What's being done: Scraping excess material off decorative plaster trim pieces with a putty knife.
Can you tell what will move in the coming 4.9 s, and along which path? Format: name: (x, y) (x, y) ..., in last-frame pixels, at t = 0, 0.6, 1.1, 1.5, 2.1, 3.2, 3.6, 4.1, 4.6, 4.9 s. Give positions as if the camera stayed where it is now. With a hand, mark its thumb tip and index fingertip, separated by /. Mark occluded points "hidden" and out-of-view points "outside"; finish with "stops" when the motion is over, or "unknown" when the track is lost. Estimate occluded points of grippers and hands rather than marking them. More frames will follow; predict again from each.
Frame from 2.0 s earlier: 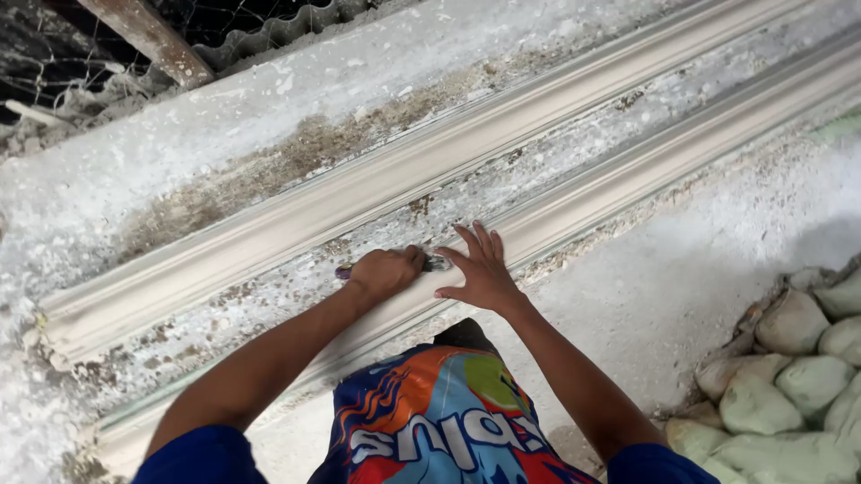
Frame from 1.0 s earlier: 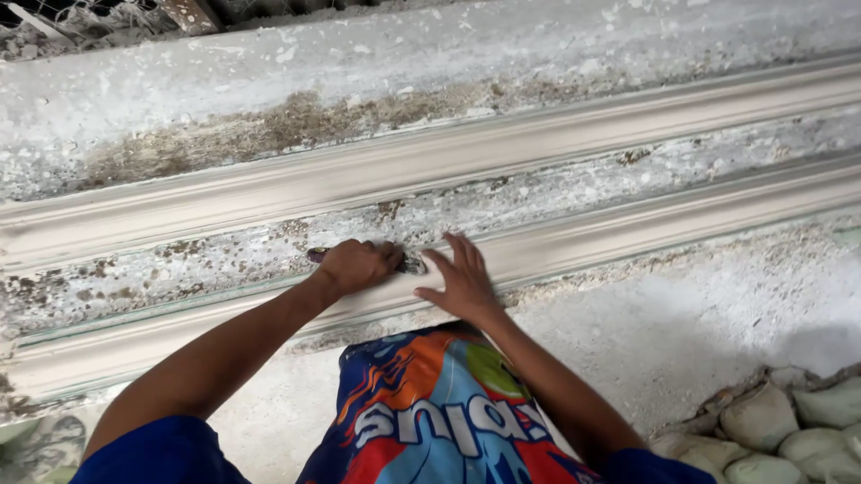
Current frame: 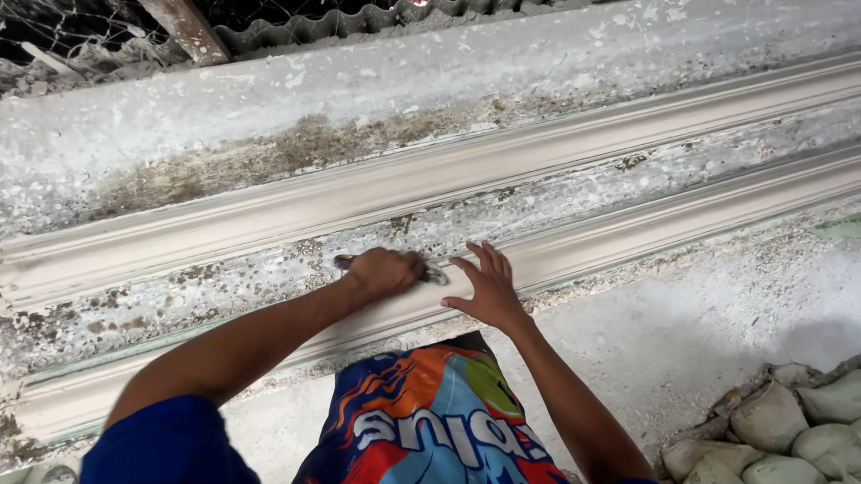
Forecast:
small putty knife with dark purple handle: (393, 270) (387, 271) (407, 267) (396, 270) (443, 252) (416, 259) (446, 252) (460, 245) (458, 248) (491, 239)
left hand: (402, 273)/(411, 269) (396, 273)/(406, 269) (413, 271)/(423, 269) (409, 272)/(419, 267) (455, 254)/(464, 250) (432, 266)/(440, 255) (458, 258)/(465, 247) (473, 254)/(478, 246) (470, 253)/(477, 247) (505, 245)/(509, 242)
right hand: (443, 304)/(452, 260) (447, 299)/(455, 256) (452, 298)/(463, 254) (461, 296)/(472, 252) (465, 291)/(484, 245) (513, 276)/(513, 237) (514, 273)/(516, 237) (510, 275)/(517, 233) (527, 272)/(534, 231) (526, 272)/(536, 230)

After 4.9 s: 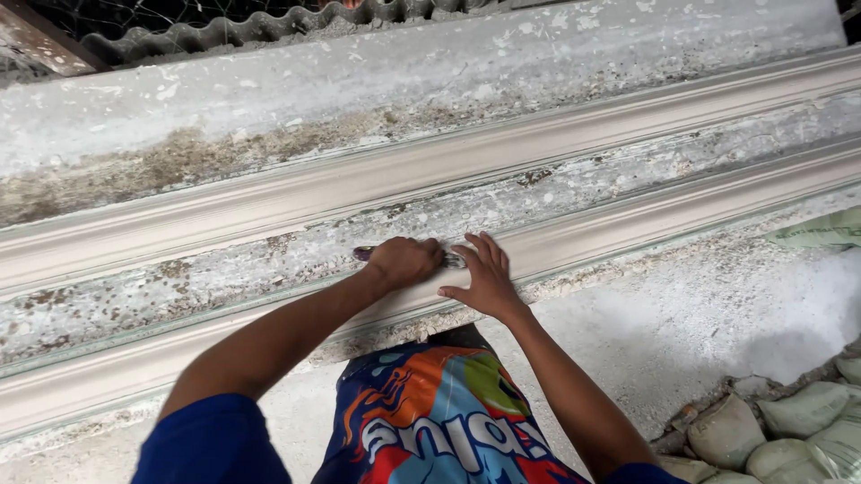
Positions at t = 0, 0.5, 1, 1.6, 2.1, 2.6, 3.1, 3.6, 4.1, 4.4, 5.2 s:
small putty knife with dark purple handle: (410, 257) (419, 258) (428, 257) (414, 257) (432, 239) (447, 261) (460, 270) (465, 259) (458, 262) (477, 257) (494, 249)
left hand: (424, 264)/(431, 259) (430, 264)/(434, 261) (438, 263)/(443, 259) (420, 261)/(432, 259) (446, 243)/(450, 240) (459, 260)/(466, 245) (469, 273)/(479, 258) (471, 264)/(485, 254) (461, 267)/(475, 258) (482, 262)/(492, 255) (504, 255)/(511, 250)
right hand: (439, 294)/(453, 248) (454, 290)/(464, 248) (462, 286)/(472, 246) (467, 283)/(481, 243) (494, 270)/(503, 234) (567, 235)/(566, 236) (532, 278)/(533, 243) (524, 278)/(525, 244) (523, 280)/(526, 245) (525, 278)/(531, 244) (531, 275)/(544, 240)

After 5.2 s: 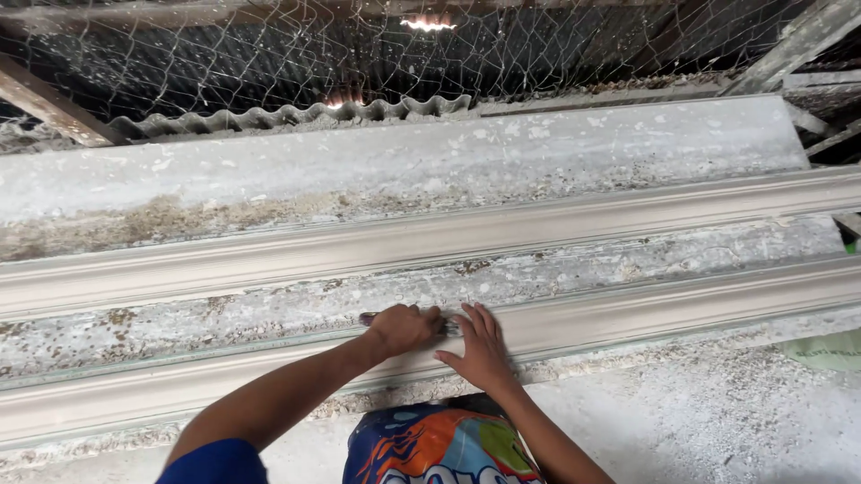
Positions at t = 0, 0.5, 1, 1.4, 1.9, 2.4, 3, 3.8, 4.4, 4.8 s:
small putty knife with dark purple handle: (412, 323) (405, 323) (393, 318) (415, 313) (412, 314) (422, 321) (434, 316) (458, 300) (470, 302) (478, 303)
left hand: (419, 329)/(431, 325) (407, 331)/(419, 325) (398, 325)/(408, 322) (418, 320)/(429, 320) (419, 323)/(427, 319) (428, 323)/(440, 317) (438, 323)/(459, 315) (466, 304)/(461, 306) (477, 305)/(479, 309) (484, 307)/(488, 308)
right hand: (435, 352)/(454, 317) (444, 350)/(458, 315) (445, 345)/(459, 310) (463, 341)/(480, 306) (478, 345)/(488, 307) (509, 346)/(515, 307) (505, 340)/(509, 303) (515, 334)/(523, 296) (518, 332)/(529, 295) (521, 335)/(532, 297)

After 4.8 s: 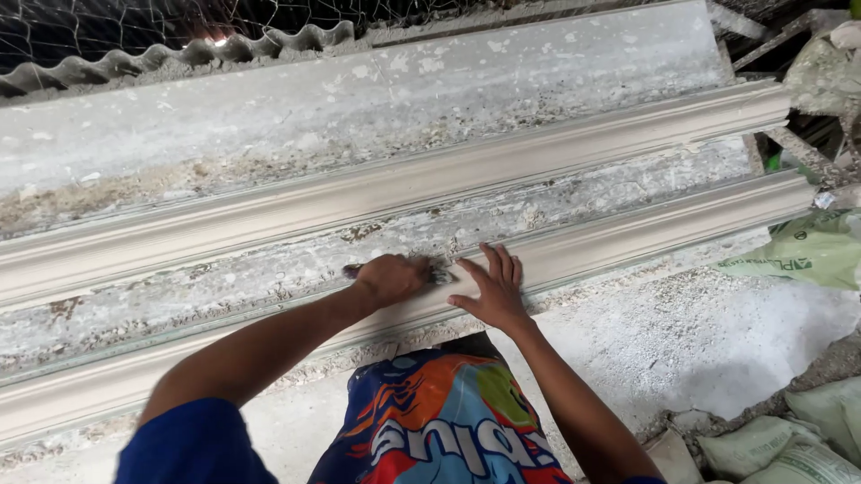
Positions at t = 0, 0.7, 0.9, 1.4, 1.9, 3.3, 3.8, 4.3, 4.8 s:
small putty knife with dark purple handle: (401, 273) (410, 270) (416, 270) (424, 265) (452, 256) (468, 264) (488, 253) (513, 243) (527, 238)
left hand: (406, 277)/(413, 276) (414, 273)/(422, 273) (419, 273)/(425, 274) (427, 271)/(432, 272) (463, 262)/(467, 258) (483, 268)/(484, 263) (501, 257)/(500, 258) (520, 248)/(517, 250) (536, 240)/(534, 241)
right hand: (448, 301)/(458, 259) (457, 298)/(470, 256) (460, 295)/(474, 255) (463, 293)/(477, 252) (488, 288)/(499, 249) (511, 288)/(518, 254) (514, 282)/(527, 243) (542, 271)/(552, 237) (557, 266)/(565, 234)

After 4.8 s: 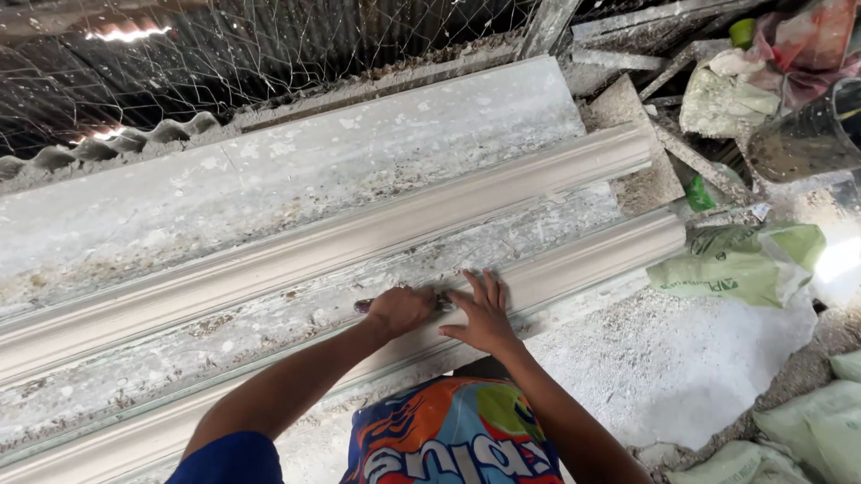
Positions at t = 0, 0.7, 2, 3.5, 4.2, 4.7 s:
small putty knife with dark purple handle: (408, 304) (426, 299) (438, 296) (460, 280) (470, 282) (485, 274)
left hand: (415, 306)/(417, 306) (454, 300)/(438, 300) (456, 299)/(454, 297) (474, 283)/(470, 283) (483, 285)/(482, 285) (497, 276)/(497, 277)
right hand: (436, 332)/(448, 296) (487, 318)/(481, 288) (484, 313)/(484, 278) (506, 296)/(506, 268) (524, 296)/(520, 265) (526, 290)/(528, 265)

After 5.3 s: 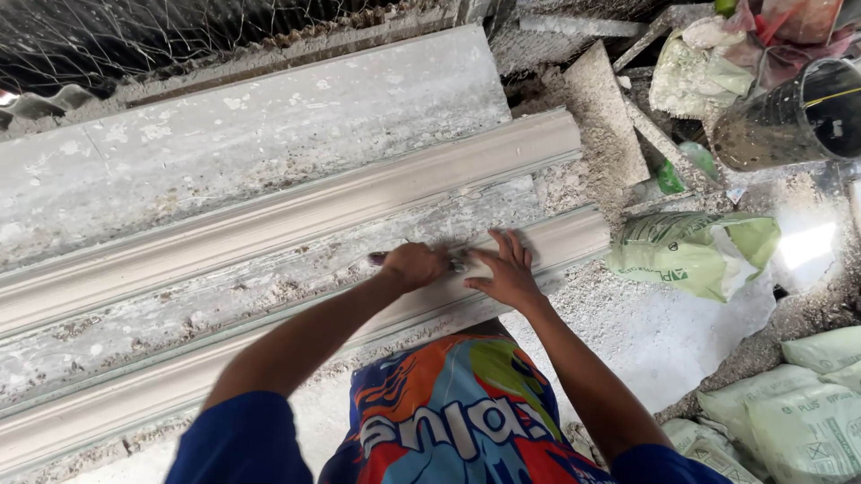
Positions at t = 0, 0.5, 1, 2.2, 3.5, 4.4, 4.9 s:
small putty knife with dark purple handle: (420, 258) (420, 264) (439, 262) (485, 253) (502, 234) (501, 227) (501, 227)
left hand: (433, 262)/(436, 261) (440, 267)/(437, 260) (460, 264)/(456, 264) (498, 254)/(502, 249) (510, 235)/(512, 234) (509, 229)/(514, 229) (510, 232)/(515, 227)
right hand: (461, 281)/(471, 252) (485, 279)/(491, 248) (527, 275)/(524, 241) (541, 266)/(539, 236) (545, 256)/(553, 225) (546, 250)/(551, 218) (553, 249)/(558, 214)

